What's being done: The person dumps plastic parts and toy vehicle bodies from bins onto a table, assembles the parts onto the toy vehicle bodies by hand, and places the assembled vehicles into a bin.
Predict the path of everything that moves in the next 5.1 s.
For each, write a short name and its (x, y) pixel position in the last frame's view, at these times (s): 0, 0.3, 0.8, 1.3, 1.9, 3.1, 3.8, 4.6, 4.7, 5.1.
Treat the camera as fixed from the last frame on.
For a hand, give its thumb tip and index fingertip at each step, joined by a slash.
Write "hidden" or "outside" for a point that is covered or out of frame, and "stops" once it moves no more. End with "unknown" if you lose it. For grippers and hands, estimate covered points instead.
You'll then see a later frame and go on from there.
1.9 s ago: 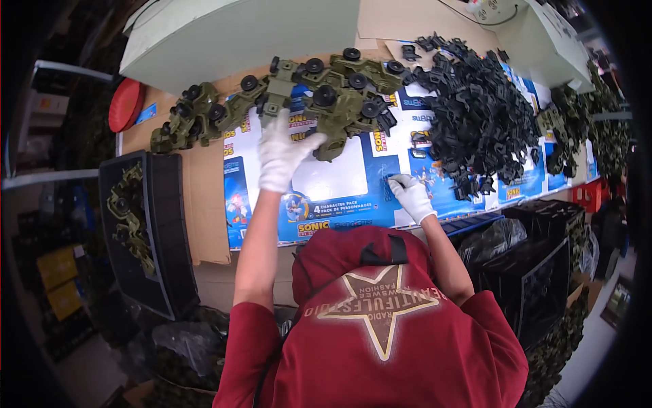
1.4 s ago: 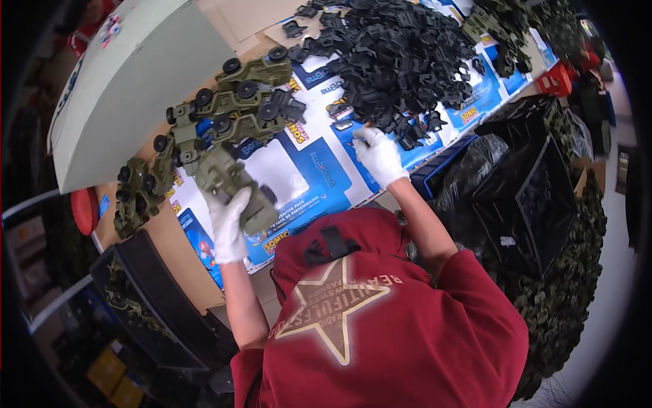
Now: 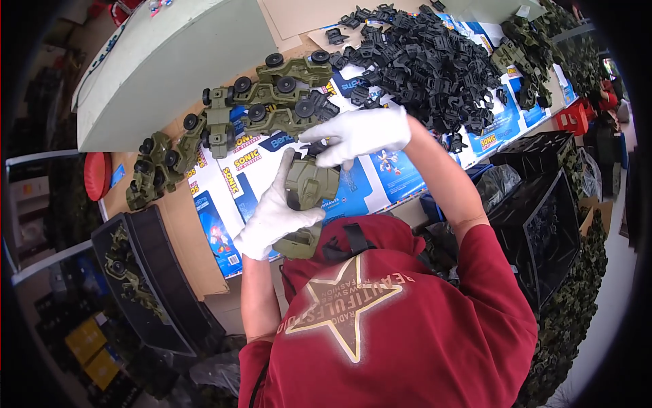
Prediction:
olive green toy vehicle body: (281, 118) (281, 118) (281, 118) (281, 118) (281, 118) (288, 120) (281, 183) (298, 205) (299, 206) (301, 210)
small black plastic part: (318, 148) (313, 148) (311, 144) (304, 147) (284, 169) hidden hidden hidden hidden hidden
small black plastic part: hidden hidden hidden hidden hidden hidden (347, 91) (306, 147) stops
left hand: (320, 213)/(289, 154) (312, 218)/(302, 159) (310, 208)/(304, 161) (308, 203)/(299, 158) (289, 190)/(275, 163) (276, 136)/(278, 107) (292, 184)/(250, 161) (312, 202)/(307, 178) stops
right hand: (329, 162)/(313, 146) (328, 156)/(303, 134) (325, 139)/(302, 133) (319, 141)/(296, 141) (291, 178)/(285, 164) (346, 164)/(347, 162) (355, 101)/(351, 92) (322, 142)/(299, 136) (323, 148)/(301, 138) (326, 146)/(304, 140)

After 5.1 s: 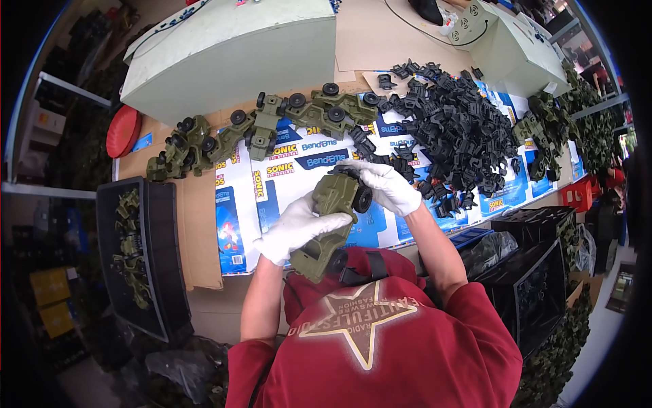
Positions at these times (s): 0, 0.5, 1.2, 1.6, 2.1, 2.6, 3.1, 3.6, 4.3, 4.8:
olive green toy vehicle body: (326, 224) (326, 224) (331, 237) (326, 239) (119, 230) (126, 226) hidden hidden hidden hidden
olive green toy vehicle body: (265, 125) (265, 125) (265, 125) (265, 125) (265, 125) (265, 121) (300, 180) (309, 217) (322, 216) (331, 225)
olive green toy vehicle body: (316, 115) (316, 115) (316, 115) (316, 115) (316, 115) (316, 115) (337, 139) (320, 150) stops
small black plastic part: (345, 170) (345, 170) (317, 191) (305, 197) hidden hidden hidden hidden hidden hidden
small black plastic part: hidden hidden hidden hidden hidden hidden hidden hidden (370, 135) (345, 177)
left hand: (345, 219)/(340, 201) (346, 218)/(339, 195) (321, 218)/(301, 181) (311, 207)/(302, 195) (104, 257)/(112, 273) (283, 148)/(256, 123) (275, 203)/(296, 190) (316, 213)/(310, 190) (335, 219)/(320, 170) (345, 240)/(350, 189)
right hand: (365, 173)/(344, 164) (364, 175)/(342, 164) (335, 180)/(317, 183) (313, 198)/(311, 192) (371, 186)/(371, 186) (379, 206)/(379, 205) (346, 169)/(343, 157) (323, 180)/(329, 174) (372, 137)/(368, 133) (358, 187)/(335, 169)

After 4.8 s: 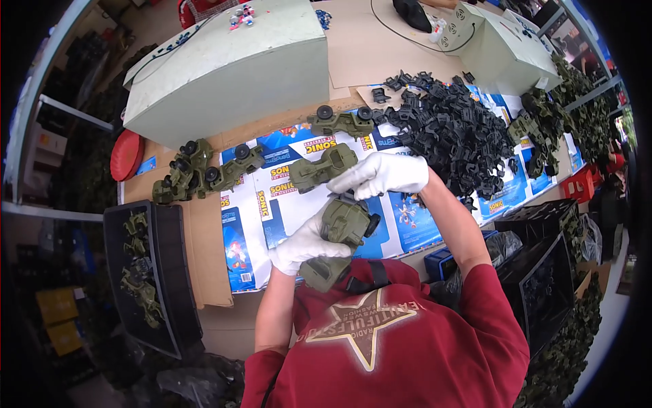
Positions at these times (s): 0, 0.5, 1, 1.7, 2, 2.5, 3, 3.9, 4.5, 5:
olive green toy vehicle body: (334, 241) (325, 236) (325, 239) (328, 242) (326, 250) (123, 251) (137, 231) hidden hidden hidden
olive green toy vehicle body: (322, 167) (322, 167) (322, 167) (322, 167) (322, 167) (322, 167) (321, 165) (302, 210) (324, 244) (333, 245)
small black plastic part: (344, 194) (352, 180) (338, 188) (318, 200) (315, 208) hidden hidden hidden hidden hidden
small black plastic part: hidden hidden hidden hidden hidden hidden hidden (348, 170) (339, 193) (349, 190)
left hand: (348, 254)/(351, 204) (339, 237)/(343, 203) (342, 233)/(343, 205) (325, 226)/(306, 193) (325, 219)/(310, 203) (108, 269)/(124, 266) (319, 181)/(307, 148) (314, 207)/(303, 190) (342, 244)/(337, 208) (349, 239)/(344, 215)
right hand: (357, 203)/(335, 186) (361, 180)/(343, 168) unknown

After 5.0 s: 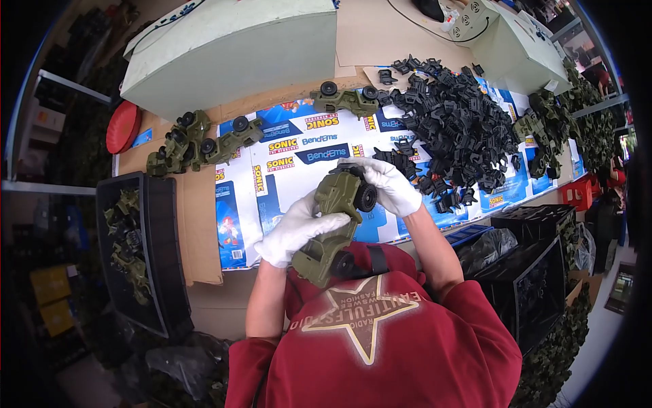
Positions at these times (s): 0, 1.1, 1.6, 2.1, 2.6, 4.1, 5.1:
olive green toy vehicle body: (329, 224) (330, 230) (320, 236) (120, 232) hidden hidden hidden
olive green toy vehicle body: (346, 101) (346, 101) (346, 101) (346, 101) (346, 101) (340, 217) (342, 224)
small black plastic part: (349, 168) (320, 180) (306, 190) hidden hidden hidden hidden
small black plastic part: hidden hidden hidden hidden (383, 169) (360, 162) (329, 178)
left hand: (347, 219)/(342, 194) (332, 218)/(303, 170) (303, 201)/(295, 189) (111, 265)/(114, 280) (326, 120)/(319, 92) (344, 218)/(345, 181) (339, 207)/(312, 167)
right hand: (366, 168)/(344, 161) (334, 179)/(320, 172) (317, 190)/(312, 182) (374, 181)/(376, 178) (384, 172)/(391, 160) (378, 162)/(358, 155) (347, 166)/(331, 170)

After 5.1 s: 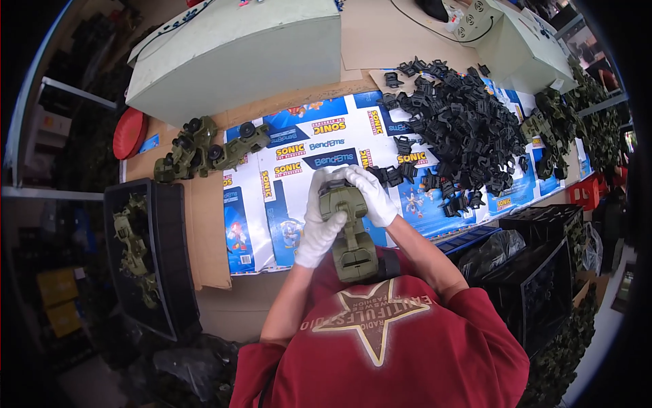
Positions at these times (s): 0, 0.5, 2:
olive green toy vehicle body: (239, 146) (239, 146) (262, 165)
left hand: (346, 214)/(318, 174) (332, 203)/(326, 190) (266, 162)/(250, 145)
right hand: (354, 173)/(338, 177) (342, 195)/(337, 187) (411, 197)/(410, 194)

